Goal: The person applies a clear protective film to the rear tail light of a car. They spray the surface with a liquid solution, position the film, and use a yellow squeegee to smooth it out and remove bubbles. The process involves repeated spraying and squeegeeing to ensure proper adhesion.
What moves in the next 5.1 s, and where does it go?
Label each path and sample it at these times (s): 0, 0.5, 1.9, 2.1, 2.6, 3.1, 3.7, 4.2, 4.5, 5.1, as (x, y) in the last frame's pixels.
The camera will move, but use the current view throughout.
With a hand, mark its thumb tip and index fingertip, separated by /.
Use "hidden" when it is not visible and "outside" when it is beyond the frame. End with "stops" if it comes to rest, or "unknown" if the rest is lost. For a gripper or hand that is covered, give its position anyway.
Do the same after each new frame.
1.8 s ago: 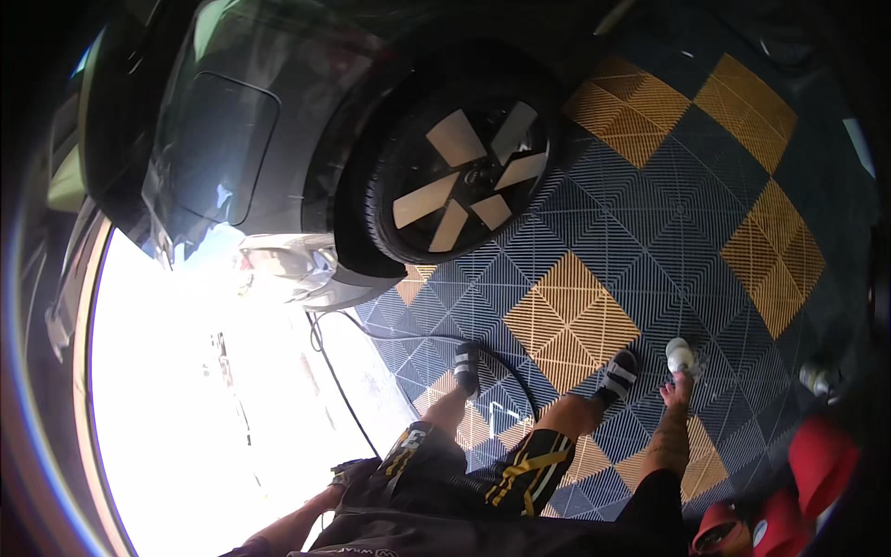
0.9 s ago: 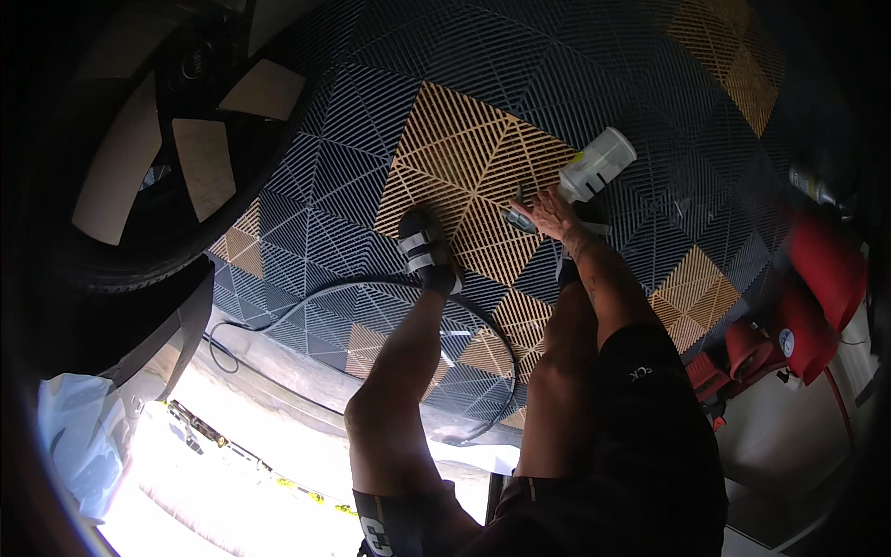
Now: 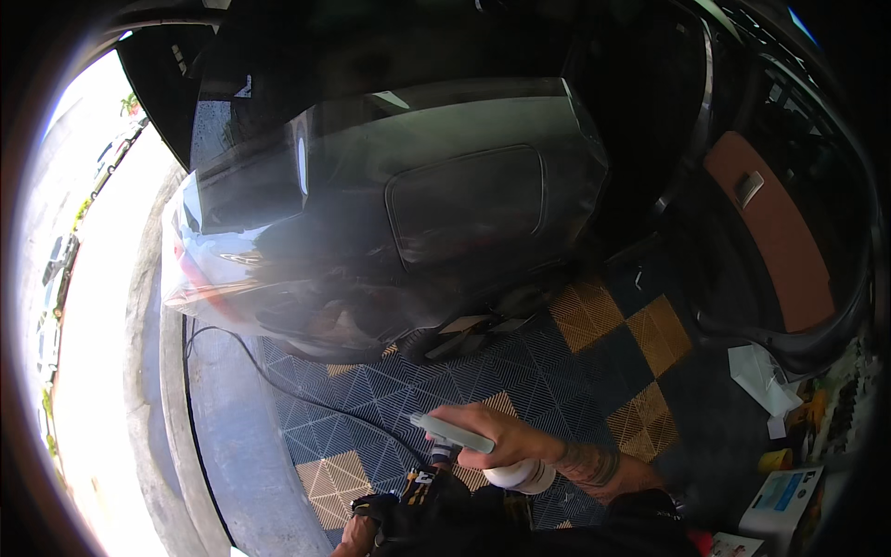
white trigger spray bottle: (512, 466) (569, 450) hidden hidden hidden hidden hidden hidden hidden hidden
yellow squeegee: hidden hidden (111, 489) (72, 359) stops
clear protective film sheet: (362, 216) (362, 216) (362, 216) (362, 216) (360, 233) (358, 241) stops
left hand: (382, 529)/(376, 515) (385, 546)/(378, 528) unknown
right hand: (465, 450)/(445, 432) (553, 457)/(562, 447) (352, 366)/(352, 354) (239, 311)/(243, 306) (162, 228)/(167, 227) (148, 218)/(154, 217) (146, 218)/(144, 210) stops

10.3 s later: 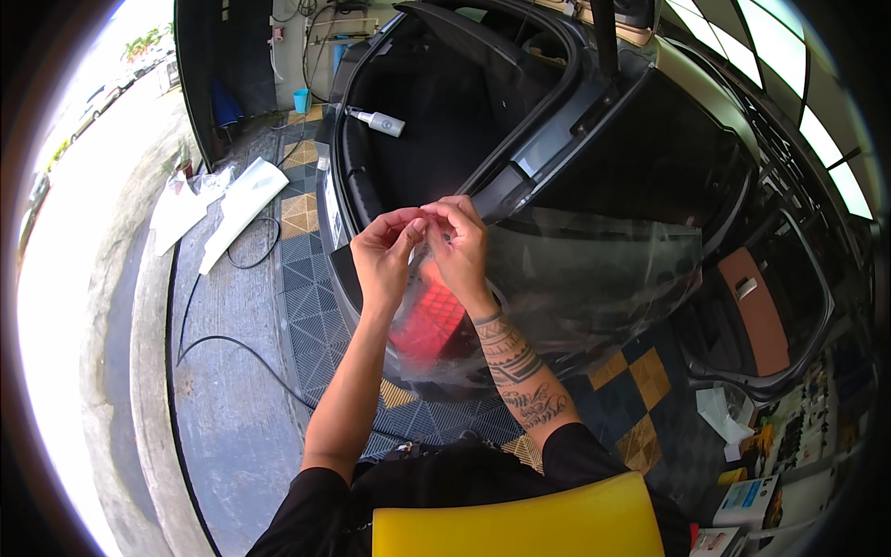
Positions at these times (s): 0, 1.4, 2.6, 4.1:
clear protective film sheet: (536, 292) (535, 292) (533, 283) (488, 278)
left hand: (418, 220)/(418, 212) (412, 224)/(417, 220) (351, 233)/(345, 224) (350, 223)/(363, 223)
right hand: (425, 218)/(426, 209) (420, 220)/(419, 216) (577, 508)/(562, 485) (498, 204)/(476, 201)

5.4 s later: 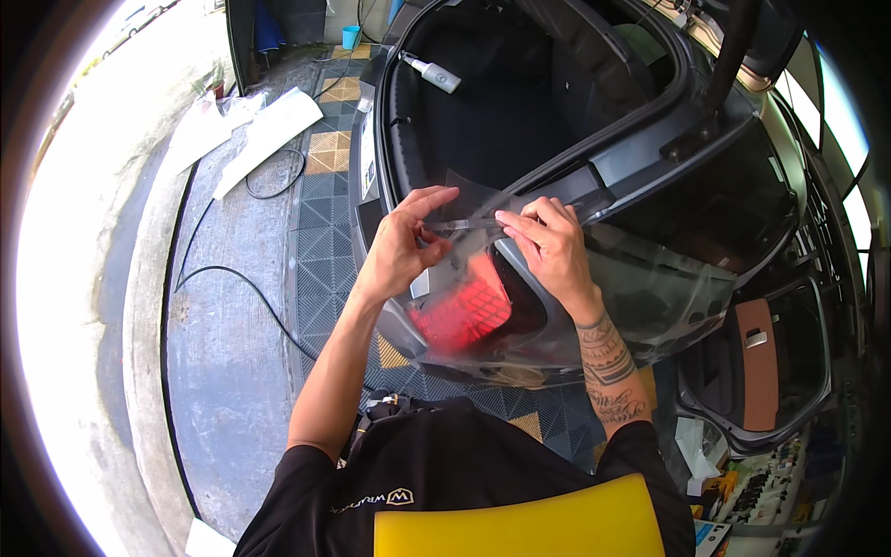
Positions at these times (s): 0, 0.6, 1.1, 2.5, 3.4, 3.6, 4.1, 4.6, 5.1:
yellow squeegee: (518, 524) (518, 524) (518, 524) (518, 524) (316, 408) (357, 432) hidden hidden hidden
slim metal utility knife: (471, 224) (481, 227) (475, 225) (462, 204) (499, 163) (500, 163) (457, 187) (307, 417) hidden
clear protective film sheet: (543, 299) (550, 304) (549, 302) (579, 302) (512, 343) (515, 339) (565, 313) (519, 344) (508, 340)
left hand: (441, 247)/(456, 193) (445, 253)/(458, 196) (439, 254)/(457, 194) (460, 240)/(463, 226) (304, 428)/(296, 428) (342, 454)/(335, 454) (458, 253)/(443, 211) (294, 411)/(295, 412) (330, 421)/(328, 423)
right hand: (511, 231)/(501, 215) (519, 237)/(513, 221) (518, 232)/(510, 216) (473, 219)/(477, 216) (486, 198)/(486, 204) (487, 199)/(487, 205) (467, 208)/(476, 206) (482, 201)/(485, 205) (484, 204)/(485, 207)

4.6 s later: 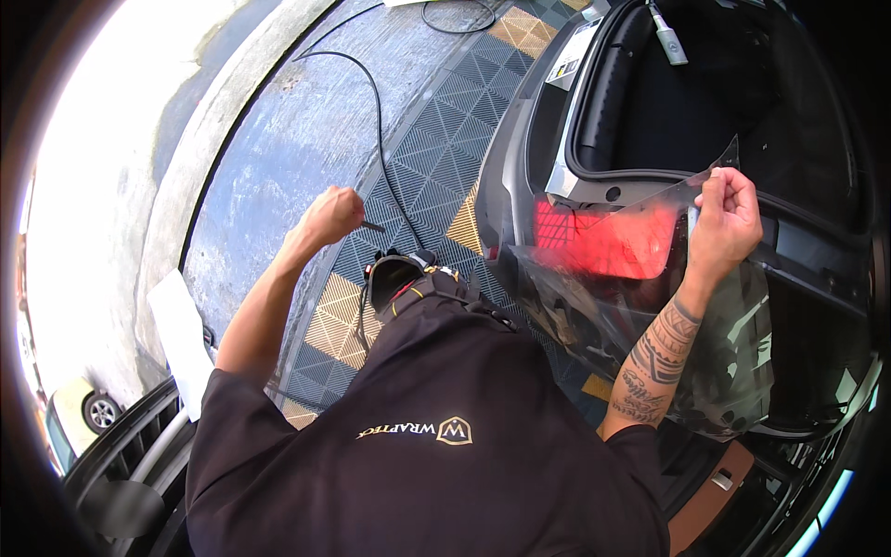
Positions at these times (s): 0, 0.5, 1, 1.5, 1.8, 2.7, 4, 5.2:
clear protective film sheet: (647, 306) (644, 295) (721, 316) (713, 327) (722, 330) (702, 323) (674, 331) (654, 320)
glossy transparent backing liner: hidden hidden hidden hidden hidden (704, 265) (667, 258) (681, 284)
left hand: (362, 212)/(361, 213) (382, 246)/(379, 246) (652, 160)/(641, 144) (688, 156)/(685, 163) (699, 163)/(694, 162) (687, 142)/(680, 143) (561, 216)/(558, 224) (532, 250)/(524, 252)
right hand: (714, 167)/(713, 171) (715, 170)/(713, 174) (704, 171)/(710, 178) (692, 174)/(698, 187) (704, 160)/(700, 179) (684, 322)/(672, 310) (544, 229)/(542, 229) (541, 272)/(535, 278)

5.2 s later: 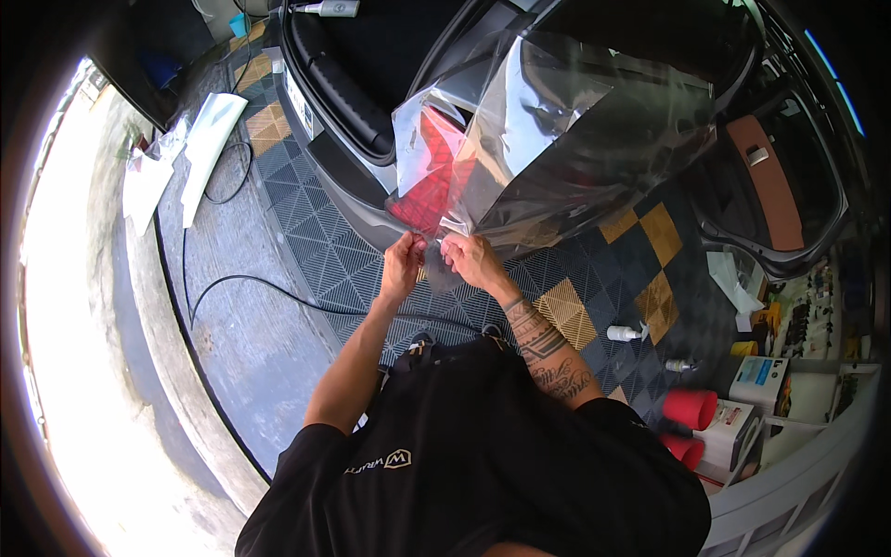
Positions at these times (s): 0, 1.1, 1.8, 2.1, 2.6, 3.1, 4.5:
clear protective film sheet: (543, 160) (549, 155) (550, 144) (543, 145) (542, 137) (541, 144) (601, 139)
glossy transparent backing liner: (522, 118) (537, 133) (502, 122) (462, 105) (484, 113) (541, 137) (635, 131)
left hand: (424, 240)/(424, 247) (452, 277)/(443, 258) (421, 243)/(423, 241) (404, 245)/(417, 247) (412, 235)/(420, 238) (409, 236)/(418, 238) (533, 83)/(498, 54)
right hand: (445, 242)/(449, 250) (462, 254)/(465, 263) (474, 257)/(481, 253) (432, 263)/(442, 252) (505, 246)/(511, 247) (646, 214)/(654, 218) (704, 139)/(701, 153)

